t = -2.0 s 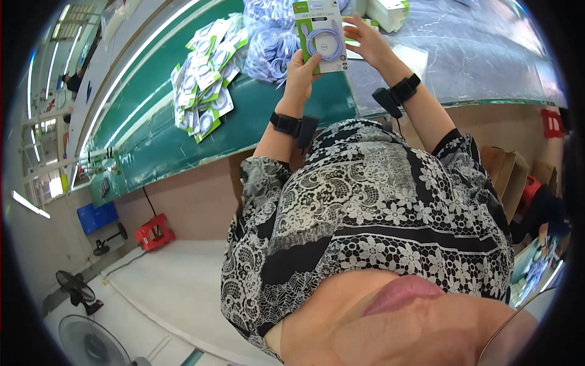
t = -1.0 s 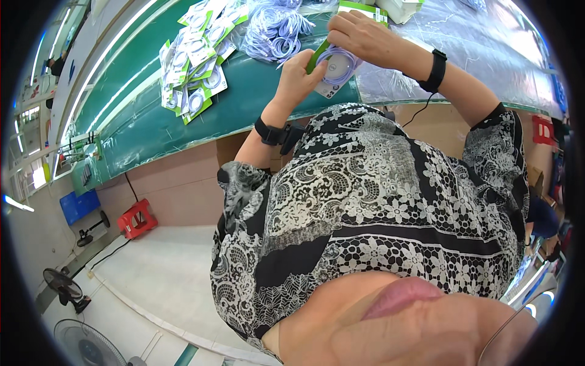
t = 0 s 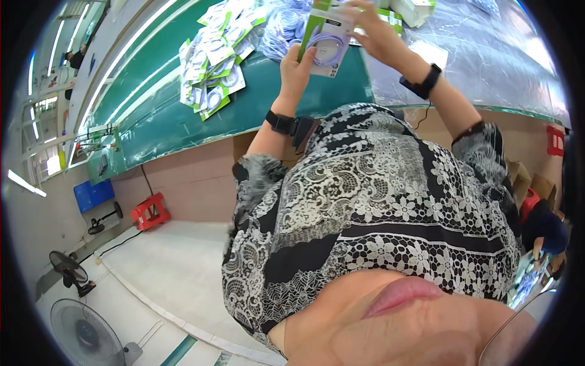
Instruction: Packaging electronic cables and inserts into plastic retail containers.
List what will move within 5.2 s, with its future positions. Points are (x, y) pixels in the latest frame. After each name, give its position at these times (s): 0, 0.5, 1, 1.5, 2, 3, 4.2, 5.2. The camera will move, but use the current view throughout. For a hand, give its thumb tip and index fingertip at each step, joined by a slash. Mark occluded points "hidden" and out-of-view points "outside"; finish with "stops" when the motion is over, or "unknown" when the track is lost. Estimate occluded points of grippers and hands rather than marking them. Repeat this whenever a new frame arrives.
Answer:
green-white card with attached lavender cable: (325, 41) (304, 70) hidden hidden hidden hidden hidden hidden
coiled lavender USB cable: hidden hidden hidden (302, 45) (305, 4) (350, 6) (355, 6) (354, 12)
left hand: (318, 51)/(312, 58) (295, 77)/(299, 77) (258, 57)/(262, 54) (307, 44)/(304, 48) (295, 19)/(299, 17) (340, 26)/(349, 22) (349, 24)/(356, 19) (347, 20)/(358, 25)
right hand: (357, 35)/(349, 23) (385, 103)/(381, 99) (399, 130)/(398, 128) (399, 153)/(399, 150) (375, 91)/(372, 86) (381, 21)/(374, 14) (379, 23)/(367, 16) (369, 31)/(359, 30)

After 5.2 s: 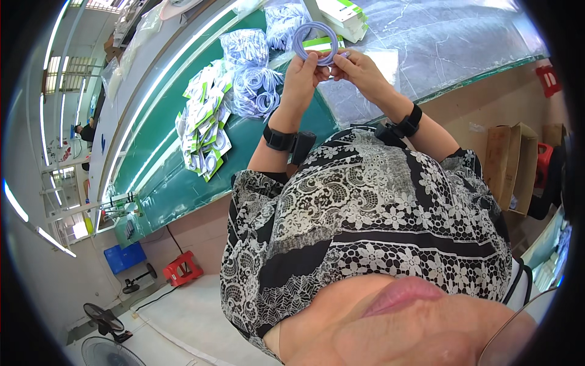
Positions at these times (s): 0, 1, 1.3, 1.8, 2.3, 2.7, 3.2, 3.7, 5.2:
coiled lavender USB cable: (315, 43) (333, 51) (327, 59) (330, 69) (333, 77) (332, 87) (334, 77) (349, 98) (407, 126)
green-white cable backing card: (321, 54) (321, 54) (321, 54) (321, 54) (321, 54) (321, 54) (321, 54) (321, 54) (327, 74)
left hand: (311, 53)/(323, 54) (321, 62)/(327, 63) (296, 55)/(310, 58) (283, 65)/(295, 72) (317, 74)/(319, 57) (311, 77)/(321, 74) (313, 74)/(327, 76) (338, 91)/(345, 105) (310, 77)/(298, 74)
right hand: (336, 57)/(327, 58) (339, 65)/(336, 55) (339, 71)/(336, 64) (343, 80)/(338, 71) (346, 79)/(338, 70) (348, 85)/(339, 69) (353, 74)/(344, 67) (367, 99)/(358, 98) (424, 137)/(416, 132)

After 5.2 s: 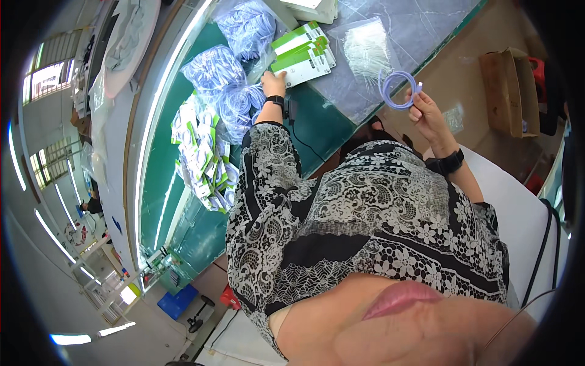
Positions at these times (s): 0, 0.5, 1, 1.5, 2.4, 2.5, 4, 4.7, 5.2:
coiled lavender USB cable: (399, 90) (329, 58) (314, 49) (313, 51) (289, 67) (291, 66) (307, 64) (291, 76) (295, 76)
green-white cable backing card: (301, 66) (310, 57) (315, 57) (321, 65) (310, 74) (313, 72) (333, 69) (317, 78) (322, 77)
thin clear cable tie: hidden hidden hidden hidden hidden hidden (381, 69) (369, 60) (367, 66)
left hand: (286, 73)/(273, 75) (292, 67)/(290, 63) (315, 65)/(306, 55) (312, 66)/(305, 57) (306, 78)/(299, 67) (304, 79)/(297, 68) (312, 79)/(309, 69) (298, 91)/(294, 81) (302, 92)/(299, 82)
right hand: (418, 94)/(409, 92) (349, 62)/(338, 62) (335, 54)/(324, 53) (344, 62)/(331, 54) (357, 54)/(352, 43) (366, 50)/(362, 41) (390, 76)/(388, 73) (368, 61)/(369, 60) (370, 71)/(371, 70)

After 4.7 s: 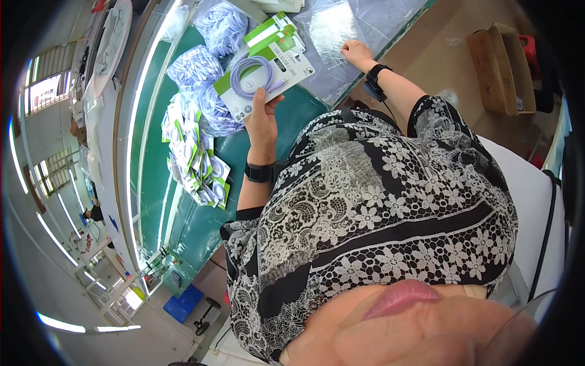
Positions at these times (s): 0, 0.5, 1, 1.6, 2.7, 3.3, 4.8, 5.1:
coiled lavender USB cable: (252, 77) (257, 76) (256, 64) (237, 43) (250, 46) (223, 54) (220, 58) (232, 50)
green-white cable backing card: (264, 78) (268, 78) (268, 65) (258, 38) (269, 40) (241, 51) (254, 46) (259, 43)
thin clear cable tie: (343, 50) (341, 57) (353, 78) (282, 69) (282, 66) (277, 72) hidden hidden
left hand: (260, 91)/(256, 81) (264, 91)/(262, 81) (261, 81)/(263, 72) (238, 58)/(244, 54) (248, 62)/(261, 54) (231, 69)/(240, 64) (233, 73)/(243, 56) (245, 65)/(250, 53)
right hand: (341, 51)/(343, 50) (345, 61)/(345, 60) (351, 72)/(350, 71) (292, 66)/(289, 64) (290, 65)/(286, 60) (286, 68)/(283, 64) (277, 67)/(265, 56) (295, 57)/(290, 44)

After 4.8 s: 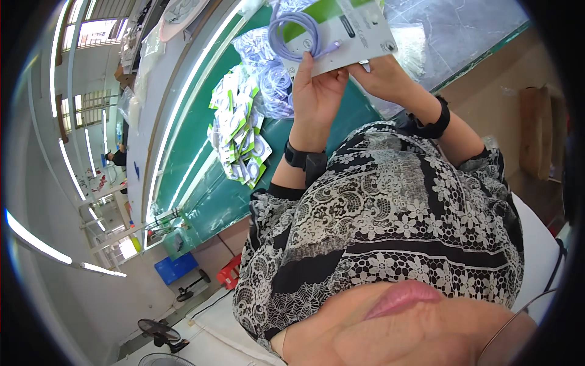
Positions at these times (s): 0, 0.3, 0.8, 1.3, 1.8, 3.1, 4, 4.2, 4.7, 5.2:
coiled lavender USB cable: (293, 36) (308, 32) (306, 34) (330, 37) (344, 38) (406, 52) (448, 90) (446, 88) (330, 17) (330, 17)
green-white cable backing card: (331, 35) (336, 34) (326, 34) (340, 39) (339, 38) (369, 45) (387, 57) (387, 55) (313, 14) (323, 17)
left hand: (304, 54)/(317, 41) (317, 50)/(324, 41) (317, 52)/(315, 40) (334, 56)/(329, 41) (344, 58)/(330, 44) (353, 65)/(335, 42) (360, 73)/(351, 58) (360, 71)/(355, 57) (329, 35)/(317, 23) (331, 35)/(321, 23)
right hand: (348, 62)/(339, 48) (366, 58)/(364, 44) (366, 66)/(365, 53) (363, 57)/(351, 49) (366, 61)/(366, 58) (359, 60)/(345, 35) (340, 86)/(327, 50) (354, 78)/(334, 53) (378, 52)/(380, 48) (351, 32)/(352, 25)

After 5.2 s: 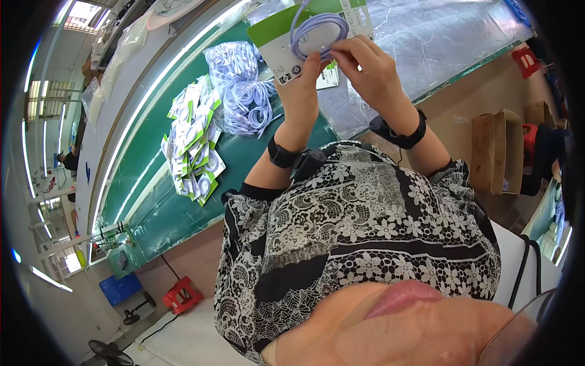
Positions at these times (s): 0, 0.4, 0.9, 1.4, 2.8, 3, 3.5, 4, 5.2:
coiled lavender USB cable: (319, 38) (311, 38) (315, 38) (319, 43) (330, 45) (329, 45) (302, 47) (314, 62) (322, 82)
green-white cable backing card: (312, 37) (310, 38) (311, 36) (311, 41) (314, 43) (315, 42) (306, 47) (320, 61) (321, 80)
left hand: (316, 54)/(307, 42) (310, 56)/(302, 41) (312, 57)/(302, 44) (313, 58)/(303, 47) (320, 60)/(314, 58) (321, 61)/(315, 58) (299, 64)/(299, 54) (309, 77)/(307, 65) (290, 85)/(308, 80)
right hand: (335, 55)/(338, 48) (337, 56)/(336, 48) (335, 66)/(337, 64) (337, 64)/(336, 51) (340, 60)/(342, 54) (340, 60)/(342, 54) (383, 43)/(382, 36) (326, 80)/(320, 68) (341, 56)/(337, 68)

